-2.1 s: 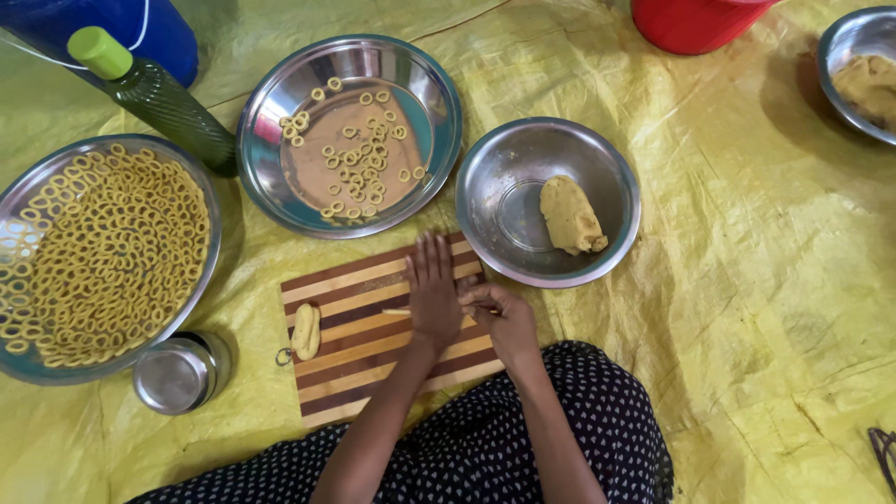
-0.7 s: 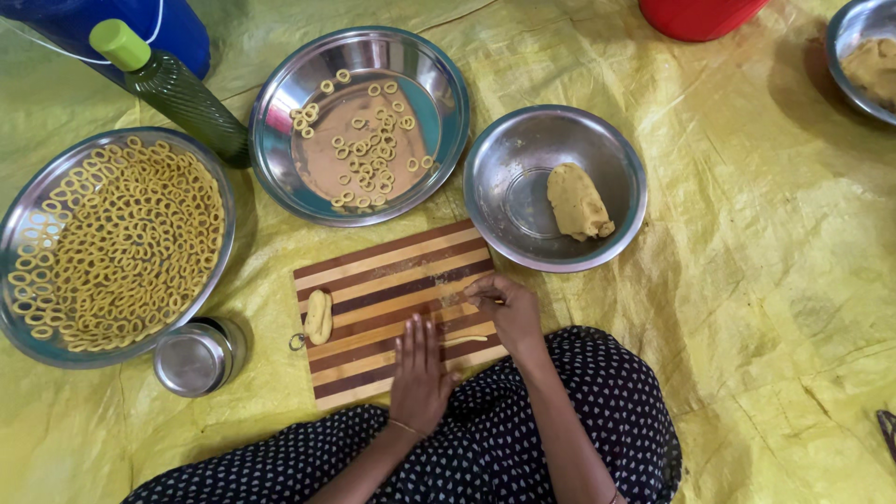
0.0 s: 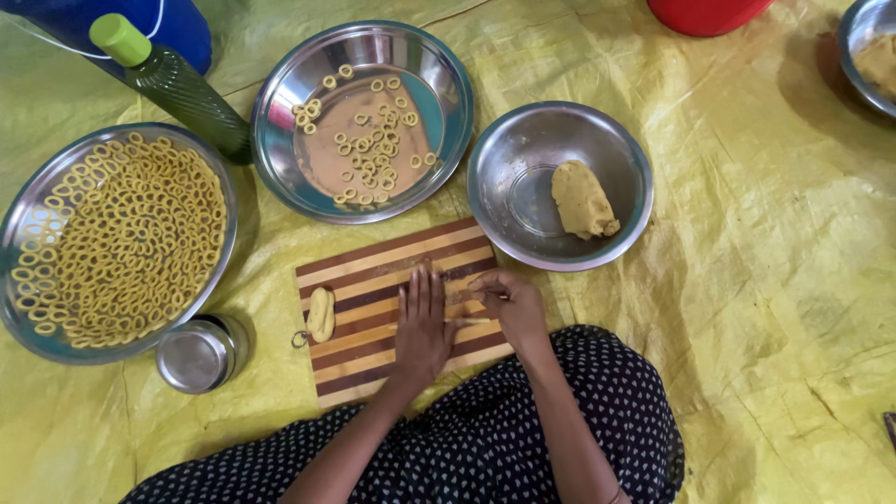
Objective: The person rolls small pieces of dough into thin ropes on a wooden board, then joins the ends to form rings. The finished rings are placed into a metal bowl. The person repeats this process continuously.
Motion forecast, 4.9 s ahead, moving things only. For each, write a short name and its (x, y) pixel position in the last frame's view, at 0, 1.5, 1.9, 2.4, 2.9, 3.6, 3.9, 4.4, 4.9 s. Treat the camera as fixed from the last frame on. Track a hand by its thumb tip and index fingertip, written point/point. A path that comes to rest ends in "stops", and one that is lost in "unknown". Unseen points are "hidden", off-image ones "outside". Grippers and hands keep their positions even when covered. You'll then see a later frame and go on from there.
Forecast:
thin dough rope: (456, 322) (435, 291) (430, 338) (430, 308) (445, 333) (447, 298) (452, 328) (446, 281) (483, 333)
left hand: (464, 312)/(434, 273) (489, 250)/(466, 211) (492, 339)/(463, 294) (410, 259)/(373, 229) (445, 337)/(408, 297) (446, 274)/(414, 235) (466, 360)/(436, 314) (448, 247)/(412, 215) (502, 360)/(475, 304)

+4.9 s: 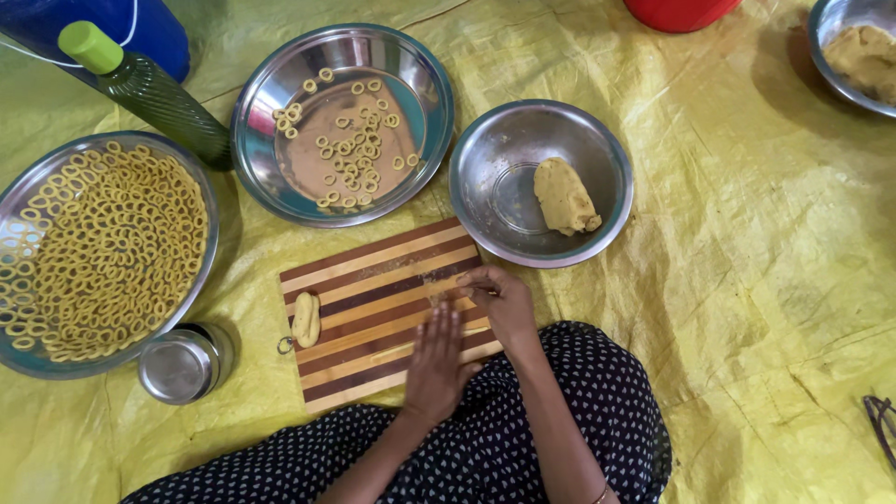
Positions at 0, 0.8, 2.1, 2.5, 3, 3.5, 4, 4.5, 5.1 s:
thin dough rope: (466, 333) (434, 338) (419, 322) (422, 328) (428, 318) (439, 339) (418, 311) (424, 343) (393, 352)
left hand: (486, 359)/(458, 305) (500, 342)/(478, 306) (392, 288)/(346, 270) (410, 307)/(373, 272) (417, 280)/(377, 249) (427, 331)/(392, 294) (409, 276)/(371, 247) (414, 338)/(376, 304) (306, 400)/(321, 372)
right hand: (468, 291)/(463, 282) (474, 292)/(467, 281) (465, 290)/(459, 282) (468, 290)/(464, 282) (467, 289)/(462, 282) (465, 289)/(461, 281) (463, 289)/(459, 282) (462, 293)/(457, 287) (425, 348)/(410, 338)

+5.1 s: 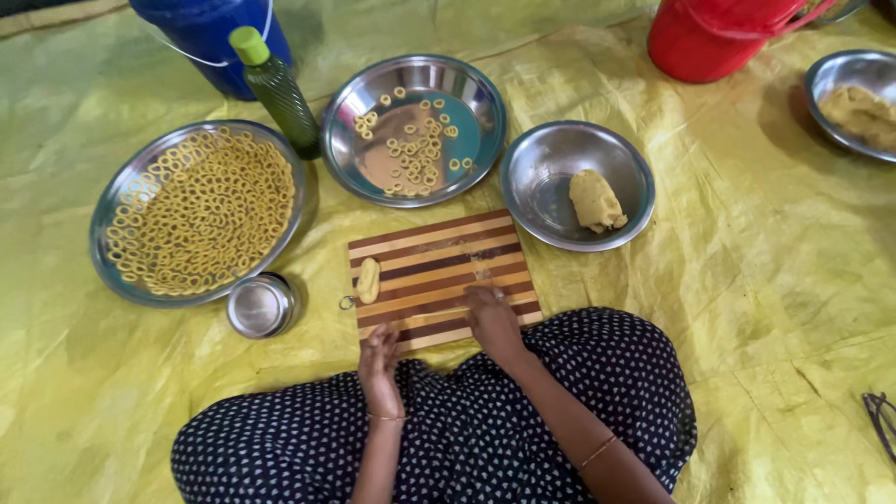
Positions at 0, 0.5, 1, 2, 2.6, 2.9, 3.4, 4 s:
thin dough rope: (445, 314) (427, 313) (451, 314) (448, 300) (445, 306) stops
left hand: (375, 337)/(383, 324) (384, 332)/(392, 320) (438, 328)/(445, 323) (439, 319)/(440, 310) (437, 314)/(436, 307) (438, 314)/(440, 305) (434, 316)/(440, 306) (428, 316)/(431, 308)
right hand: (472, 313)/(461, 303) (444, 320)/(442, 316) (454, 317)/(452, 313) (460, 302)/(457, 293) (451, 313)/(448, 289) (451, 311)/(452, 286) (453, 313)/(453, 285) (457, 314)/(444, 290)

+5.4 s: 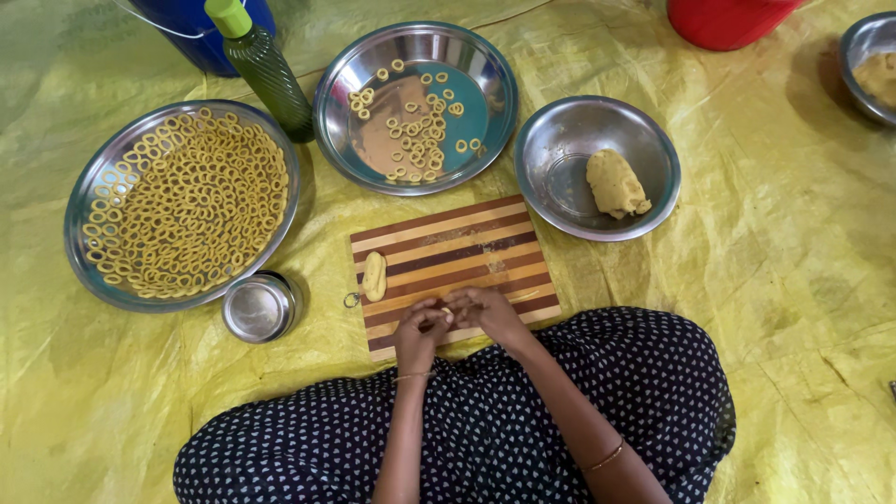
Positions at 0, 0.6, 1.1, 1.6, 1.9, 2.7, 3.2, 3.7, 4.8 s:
left hand: (450, 317)/(448, 315) (448, 315)/(442, 316) (399, 298)/(402, 296) (409, 298)/(413, 298) (422, 302)/(426, 301) (471, 320)/(474, 312) (459, 314)/(459, 310) stops
right hand: (464, 312)/(449, 300) (459, 322)/(443, 313) (428, 190)/(433, 173) (525, 304)/(519, 295) (493, 307)/(488, 299) (495, 292)/(489, 286) (487, 305)/(481, 296) (479, 316)/(476, 302) (482, 308)/(479, 296)

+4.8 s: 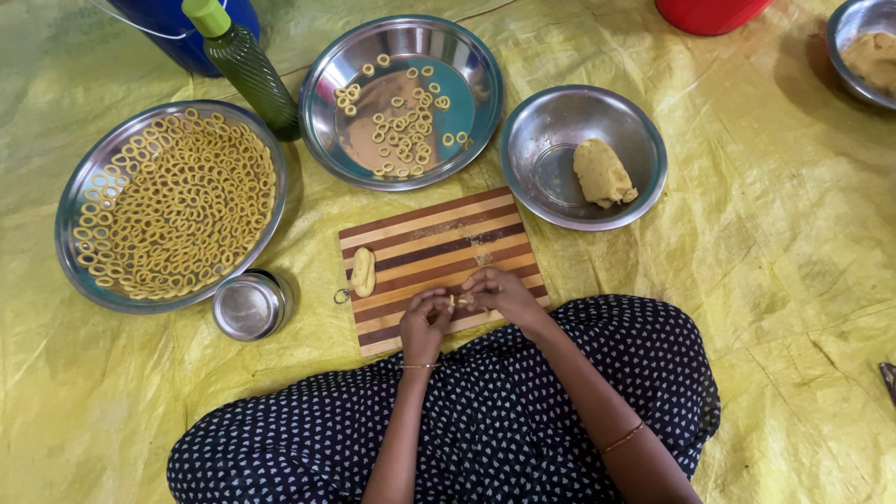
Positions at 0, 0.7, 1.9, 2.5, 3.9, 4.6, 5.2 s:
left hand: (452, 308)/(452, 303) (436, 303)/(440, 300) (438, 301)/(442, 299) (448, 311)/(450, 310) (436, 279)/(437, 277) (431, 300)/(432, 292) (430, 300)/(432, 292)
right hand: (470, 301)/(467, 288) (471, 306)/(451, 297) (477, 303)/(455, 297) (482, 301)/(460, 291) (520, 265)/(526, 223) (601, 203)/(616, 165) (596, 201)/(607, 168)

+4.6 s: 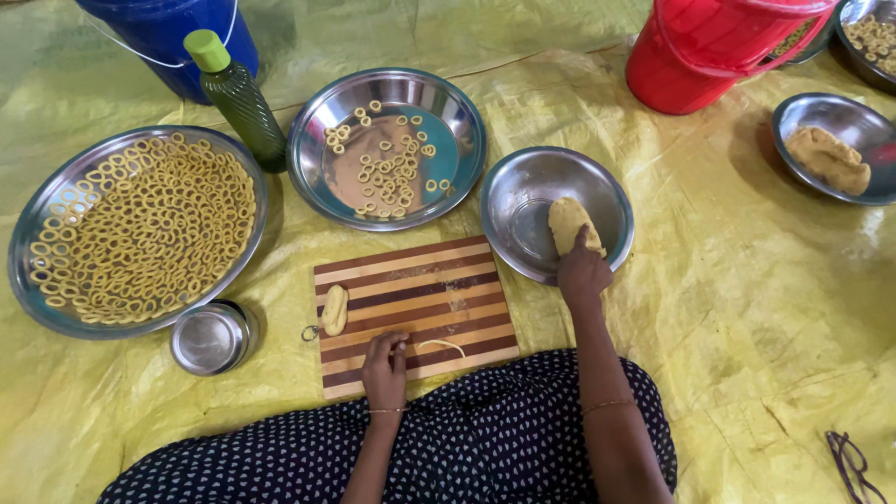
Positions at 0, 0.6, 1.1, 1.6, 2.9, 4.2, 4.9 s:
thin dough rope: (444, 343) (444, 343) (444, 343) (444, 343) (441, 343) (468, 321) (464, 299)
left hand: (401, 344)/(403, 336) (400, 344)/(402, 336) (401, 343)/(404, 338) (402, 343)/(404, 335) (414, 347)/(418, 341) (470, 319)/(444, 281) (461, 252)/(426, 225)
right hand: (572, 258)/(587, 224) (568, 256)/(578, 226) (542, 245)/(554, 219) (547, 284)/(537, 287) (462, 344)/(465, 340) (487, 310)/(484, 303) (488, 305)/(485, 300)

